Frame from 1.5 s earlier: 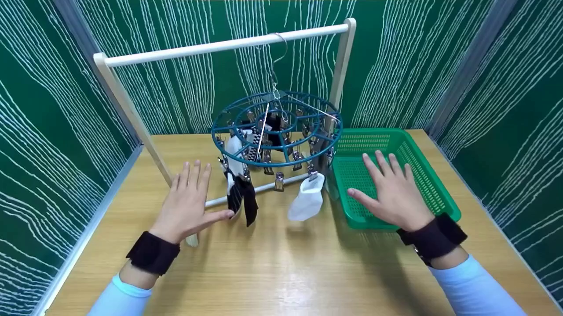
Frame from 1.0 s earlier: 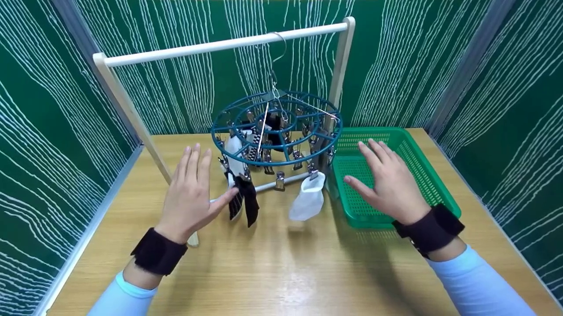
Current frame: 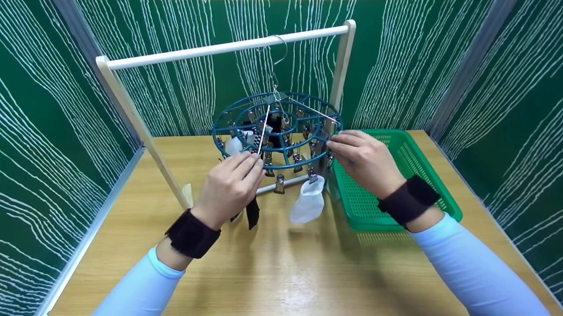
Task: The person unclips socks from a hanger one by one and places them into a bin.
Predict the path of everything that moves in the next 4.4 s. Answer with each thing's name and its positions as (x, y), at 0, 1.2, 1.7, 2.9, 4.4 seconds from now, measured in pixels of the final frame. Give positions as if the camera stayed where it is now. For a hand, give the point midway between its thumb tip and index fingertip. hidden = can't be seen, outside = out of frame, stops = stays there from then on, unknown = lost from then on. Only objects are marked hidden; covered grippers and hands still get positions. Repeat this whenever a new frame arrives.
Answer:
white sock: (308, 202) (275, 205) stops
left hand: (274, 163) (238, 148) (236, 147) (286, 174) (290, 176)
right hand: (340, 146) (338, 141) (338, 141) (339, 142) (341, 181)

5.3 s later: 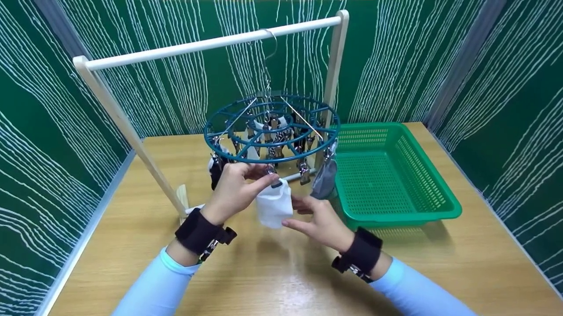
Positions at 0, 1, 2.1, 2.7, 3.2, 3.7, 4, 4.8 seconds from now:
white sock: (274, 205) (279, 210) (299, 231) (334, 208) (362, 170) (361, 152) (353, 156) (359, 184)
left hand: (287, 173) (289, 174) (281, 173) (280, 173) (279, 174) (275, 172) stops
right hand: (296, 208) (294, 211) (317, 230) (351, 201) (377, 162) (375, 141) (366, 145) (367, 173)

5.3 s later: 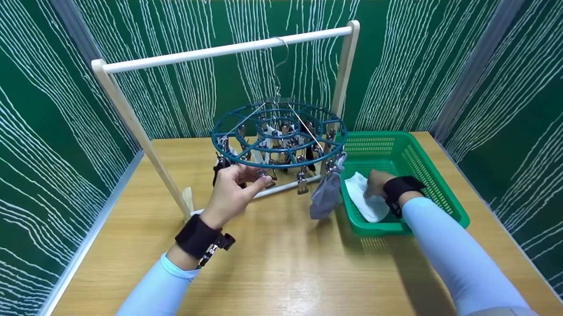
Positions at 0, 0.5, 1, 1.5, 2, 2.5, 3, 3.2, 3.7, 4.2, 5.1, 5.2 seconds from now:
gray sock: (324, 197) (324, 197) (324, 197) (324, 197) (324, 197) (324, 197) (324, 197) (324, 197) (319, 201) (308, 206) (288, 210) (286, 209)
gray sock: hidden hidden hidden hidden hidden hidden hidden hidden (339, 174) (333, 188) (319, 201) (319, 201)
left hand: (279, 176) (277, 176) (279, 176) (279, 177) (278, 178) (274, 179) (265, 175) (274, 164) (271, 161) (257, 158) (239, 151) (238, 151)
right hand: (379, 192) (380, 188) (379, 166) (365, 144) (357, 128) (352, 131) (354, 132) (354, 131) (354, 133) (351, 139) (345, 145) (345, 146)

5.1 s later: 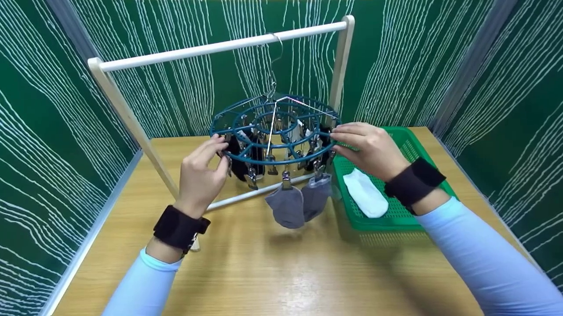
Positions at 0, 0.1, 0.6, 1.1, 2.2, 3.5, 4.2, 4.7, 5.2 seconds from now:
gray sock: (287, 206) (285, 205) (283, 207) (283, 207) (283, 207) (287, 205) (289, 208) (289, 207) (303, 220)
left hand: (237, 148) (236, 148) (267, 176) (291, 177) stops
right hand: (343, 140) (343, 141) (341, 144) (339, 146) (340, 149) (311, 210) (307, 208) (310, 210) (312, 205)

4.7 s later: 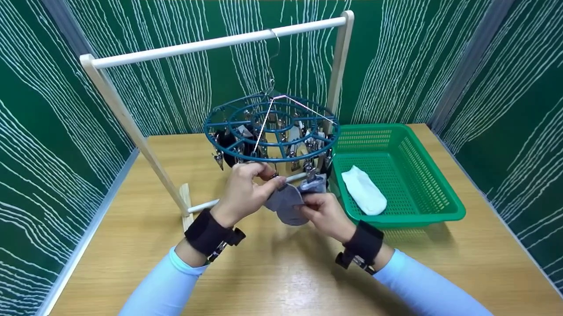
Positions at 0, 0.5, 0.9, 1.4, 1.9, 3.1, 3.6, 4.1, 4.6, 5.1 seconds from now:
gray sock: (288, 205) (302, 218) (309, 217) (334, 197) (360, 167) (375, 161) (363, 181) (367, 184) stops
right hand: (308, 207) (311, 203) (319, 200) (346, 181) (373, 149) (387, 148) (374, 175) (364, 165) (358, 132) (347, 125)

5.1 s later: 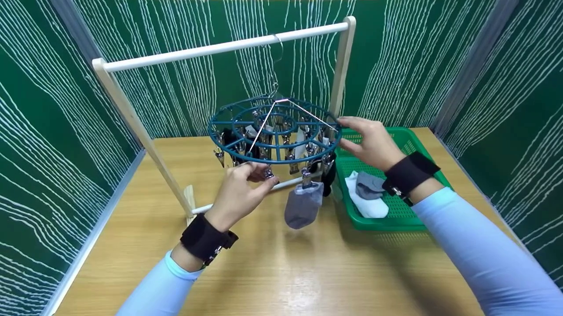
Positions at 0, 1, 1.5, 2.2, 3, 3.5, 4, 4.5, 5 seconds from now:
gray sock: (303, 205) (303, 205) (301, 206) (286, 205) (274, 206) stops
left hand: (286, 173) (280, 160) (276, 156) (255, 152) (249, 150) (278, 173) (284, 171) (286, 175) (288, 176)
right hand: (350, 128) (352, 128) (351, 130) (344, 137) (337, 147) (336, 146) (336, 146) (338, 146) (347, 154)

